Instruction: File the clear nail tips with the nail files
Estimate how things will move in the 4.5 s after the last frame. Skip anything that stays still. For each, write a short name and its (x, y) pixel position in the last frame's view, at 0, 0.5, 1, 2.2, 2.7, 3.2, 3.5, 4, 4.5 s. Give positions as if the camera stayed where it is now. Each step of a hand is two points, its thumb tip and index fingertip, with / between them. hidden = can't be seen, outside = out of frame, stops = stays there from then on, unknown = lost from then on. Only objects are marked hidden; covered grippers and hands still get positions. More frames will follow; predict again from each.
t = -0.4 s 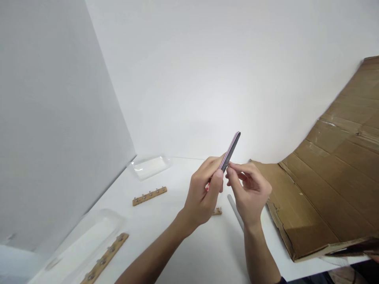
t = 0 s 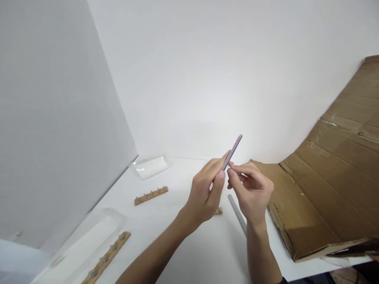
left hand: (222, 171)/(238, 158) (223, 172)/(230, 153) (222, 166)/(234, 162) (222, 168)/(230, 150) (223, 166)/(234, 158) (223, 162)/(234, 160) (224, 167)/(234, 155) (221, 168)/(229, 150) (225, 164)/(235, 161)
right hand: (230, 172)/(229, 169) (231, 170)/(227, 171) (228, 169)/(224, 168) (233, 166)/(229, 163) (232, 167)/(226, 164) (233, 165)/(228, 163) (236, 164)/(231, 161) (230, 167)/(225, 166) (237, 163)/(229, 163)

